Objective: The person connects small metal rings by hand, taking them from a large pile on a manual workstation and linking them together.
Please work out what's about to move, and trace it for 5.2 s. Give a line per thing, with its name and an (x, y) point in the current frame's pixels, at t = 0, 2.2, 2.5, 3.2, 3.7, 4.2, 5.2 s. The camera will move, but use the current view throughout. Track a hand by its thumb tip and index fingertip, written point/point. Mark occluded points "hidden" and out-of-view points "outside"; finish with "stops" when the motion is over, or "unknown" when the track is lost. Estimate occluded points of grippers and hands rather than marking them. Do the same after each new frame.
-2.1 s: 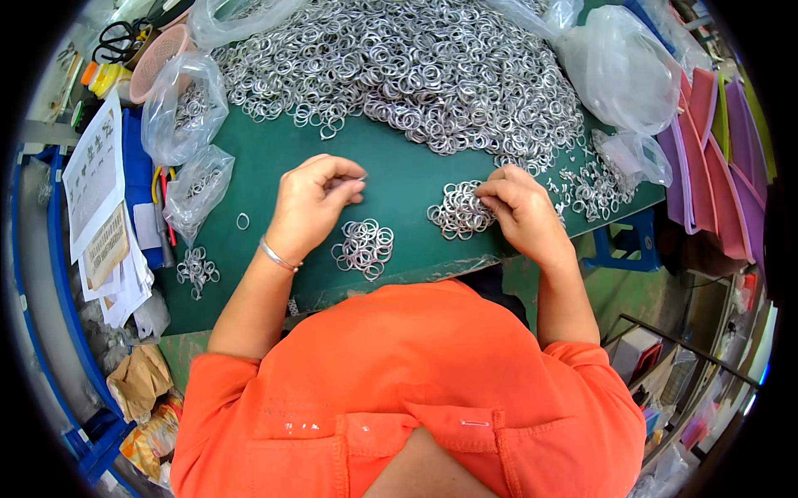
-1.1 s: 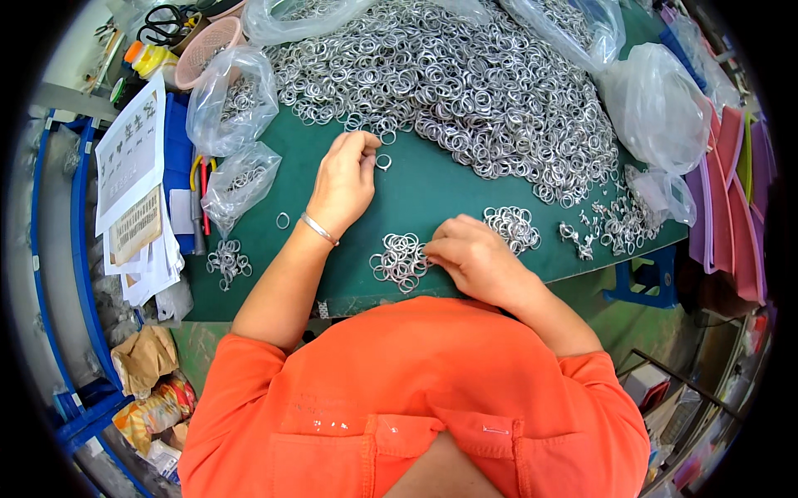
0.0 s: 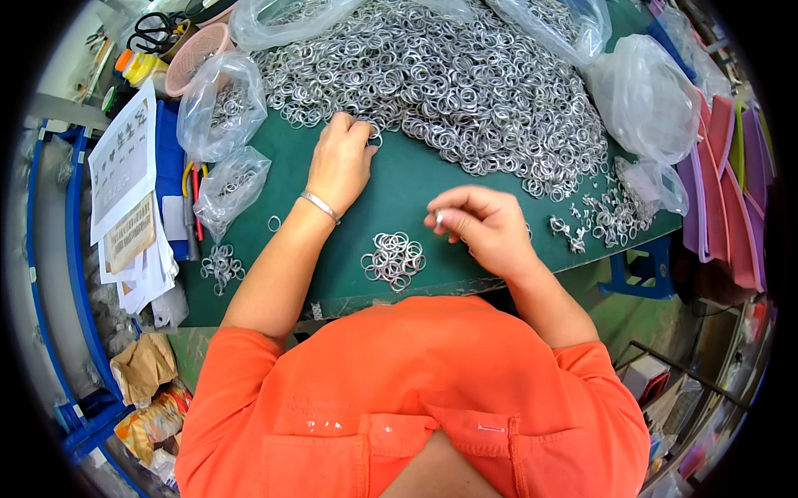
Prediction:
small silver ring: hidden (470, 215) (506, 207) hidden hidden hidden hidden
small silver ring: hidden hidden hidden hidden hidden (377, 169) (446, 197)
left hand: (370, 150)/(370, 132) (391, 182)/(395, 172) (338, 150)/(341, 135) (382, 140)/(361, 118) (378, 156)/(372, 132) (367, 172)/(369, 157) (430, 188)/(437, 190)
right hand: (439, 215)/(429, 209) (466, 216)/(458, 207) (505, 210)/(501, 200) (519, 204)/(516, 189) (436, 179)/(427, 165) (431, 154)/(419, 149) (448, 199)/(451, 190)

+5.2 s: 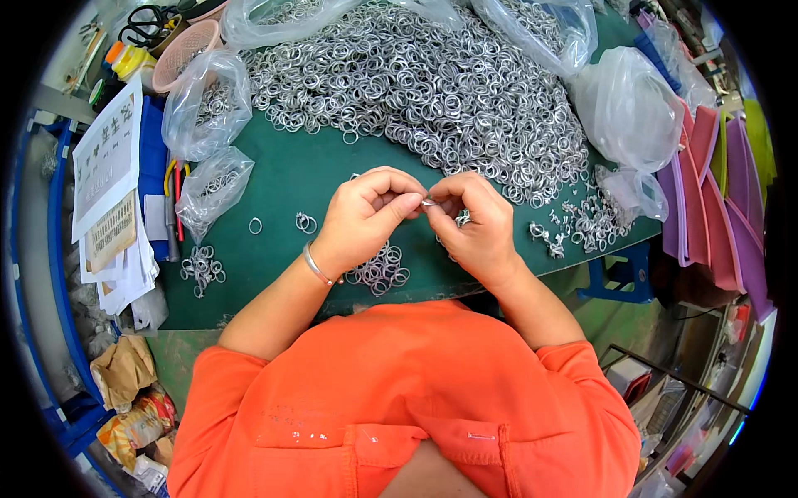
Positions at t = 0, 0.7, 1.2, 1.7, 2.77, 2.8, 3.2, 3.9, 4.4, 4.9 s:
small silver ring: hidden (396, 187) (456, 193) hidden hidden hidden hidden hidden hidden hidden
small silver ring: hidden hidden (381, 203) (408, 210) (390, 197) (390, 196) (403, 198) hidden hidden hidden
small silver ring: hidden hidden hidden hidden (390, 184) (390, 184) (390, 184) (413, 196) (432, 198) hidden
left hand: (411, 193)/(418, 194) (393, 185)/(391, 175) (379, 193)/(385, 182) (401, 210)/(402, 198) (380, 199)/(382, 191) (380, 199)/(382, 192) (377, 188)/(381, 180) (399, 192)/(400, 186) (362, 189)/(360, 178) (368, 189)/(368, 177)
right hand: (430, 203)/(433, 195) (442, 211)/(439, 201) (459, 193)/(453, 186) (424, 217)/(424, 207) (397, 206)/(401, 189) (395, 206)/(399, 189) (409, 207)/(410, 197) (416, 199)/(413, 187) (430, 193)/(423, 190) (436, 206)/(434, 196)

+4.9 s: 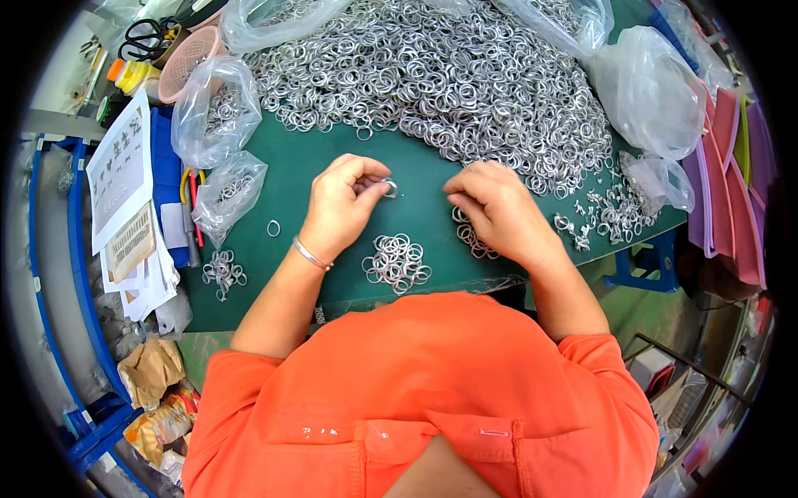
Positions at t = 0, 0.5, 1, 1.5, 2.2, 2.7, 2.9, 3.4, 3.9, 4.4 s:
small silver ring: (389, 188) (409, 192) (410, 193) (443, 206) hidden hidden hidden hidden hidden hidden
small silver ring: hidden hidden hidden hidden (386, 169) (416, 184) (439, 191) hidden hidden hidden
small silver ring: hidden hidden hidden hidden hidden (382, 165) (383, 169) (410, 188) (452, 197) hidden
left hand: (384, 185)/(383, 173) (402, 192)/(399, 174) (402, 195)/(394, 169) (380, 160)/(382, 151) (381, 171)/(379, 160) (396, 189)/(399, 177) (382, 175)/(386, 154) (411, 194)/(403, 172) (351, 163)/(343, 127) (340, 159)/(339, 134)
right hand: (454, 201)/(452, 190) (435, 188)/(433, 179) (468, 206)/(464, 197) (440, 209)/(435, 202) (420, 232)/(414, 222) (422, 191)/(421, 181) (439, 190)/(430, 181) (472, 207)/(465, 201) (450, 196)/(440, 190) (481, 205)/(475, 201)

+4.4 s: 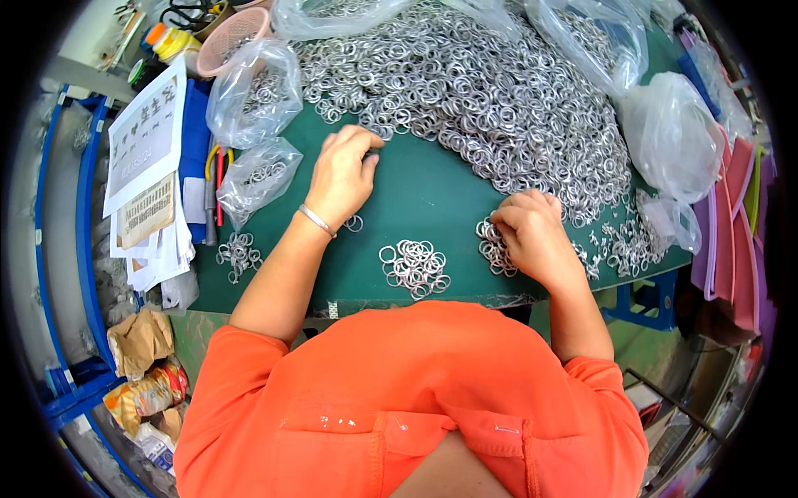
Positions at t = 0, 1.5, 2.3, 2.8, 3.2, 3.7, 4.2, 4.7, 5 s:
silver ring with ornament: (353, 223) (346, 223) (330, 205) (320, 195) stops
small silver ring: hidden hidden hidden hidden (408, 187) (460, 216) (496, 215) hidden hidden
small silver ring: hidden hidden hidden hidden hidden (436, 195) (440, 193) (468, 213) (495, 227)
left hand: (373, 160)/(377, 136) (354, 228)/(345, 209) (332, 202)/(326, 184) (395, 199)/(394, 180) (385, 199)/(385, 183) (402, 197)/(405, 186) (438, 191)/(440, 178) (456, 212)/(459, 203) (419, 206)/(425, 194)
right hand: (504, 224)/(498, 219) (372, 225)/(365, 216) (404, 201)/(394, 195) (430, 182)/(428, 177) (415, 192)/(418, 181) (462, 218)/(459, 211) (509, 224)/(503, 219) (470, 220)/(471, 206) (488, 221)/(479, 213)

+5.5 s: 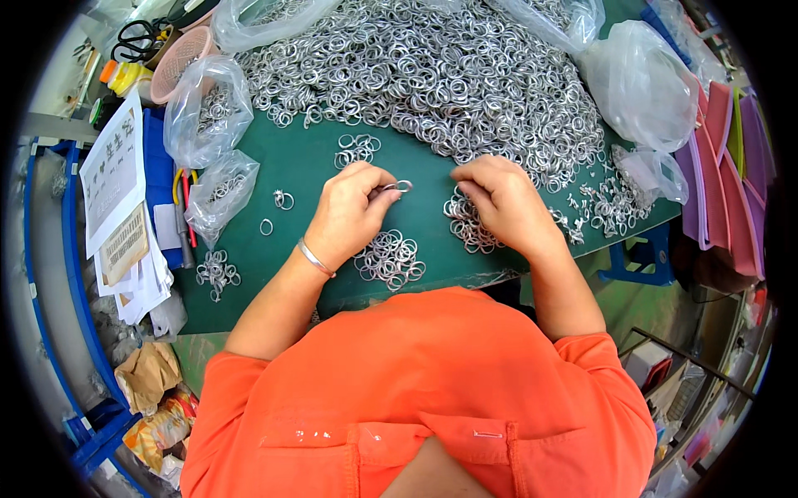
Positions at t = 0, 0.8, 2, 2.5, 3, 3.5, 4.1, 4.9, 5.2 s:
small silver ring: (401, 186) (407, 197) (453, 197) hidden hidden hidden hidden hidden hidden
small silver ring: hidden hidden hidden hidden (429, 195) (441, 208) hidden hidden hidden
small silver ring: hidden hidden hidden (346, 185) (346, 185) (344, 191) (391, 201) hidden hidden
small silver ring: hidden hidden hidden hidden hidden hidden hidden (355, 168) (390, 187)
left hand: (392, 192)/(392, 186) (401, 193)/(401, 182) (352, 179)/(348, 172) (345, 164)/(338, 164) (356, 178)/(347, 168) (347, 191)/(335, 181) (381, 208)/(378, 172) (351, 170)/(348, 163) (379, 190)/(379, 183)
right hand: (464, 189)/(457, 177) (481, 189)/(471, 186) (463, 200)/(470, 181) (476, 199)/(474, 192) (426, 191)/(417, 186) (434, 210)/(429, 210) (397, 197)/(395, 186) (395, 228)/(392, 217) (394, 194)/(393, 182)

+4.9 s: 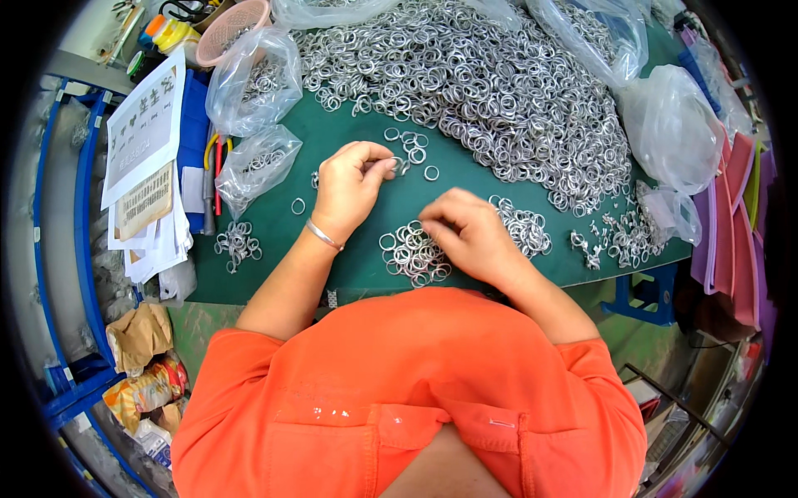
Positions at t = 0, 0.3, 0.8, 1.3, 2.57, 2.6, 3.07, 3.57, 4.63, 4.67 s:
small silver ring: (397, 163) (431, 186) (453, 201) (492, 204) hidden hidden hidden hidden hidden hidden
small silver ring: hidden hidden hidden (409, 181) (455, 198) (457, 199) (485, 202) (494, 199) hidden hidden
small silver ring: hidden hidden hidden hidden hidden hidden hidden (436, 186) (522, 196) (520, 197)
left hand: (392, 164)/(390, 157) (419, 188)/(421, 181) (419, 179)/(421, 164) (405, 176)/(408, 169) (446, 198)/(447, 176) (448, 199)/(449, 177) (406, 183)/(411, 170) (429, 189)/(426, 174) stops
right hand: (428, 227)/(427, 216) (433, 194)/(434, 182) (458, 204)/(467, 170) (501, 209)/(499, 202) (498, 209)/(496, 200) (490, 209)/(489, 200) (486, 197)/(477, 189) (502, 211)/(497, 202) (520, 196)/(515, 189) (519, 197)/(515, 191)

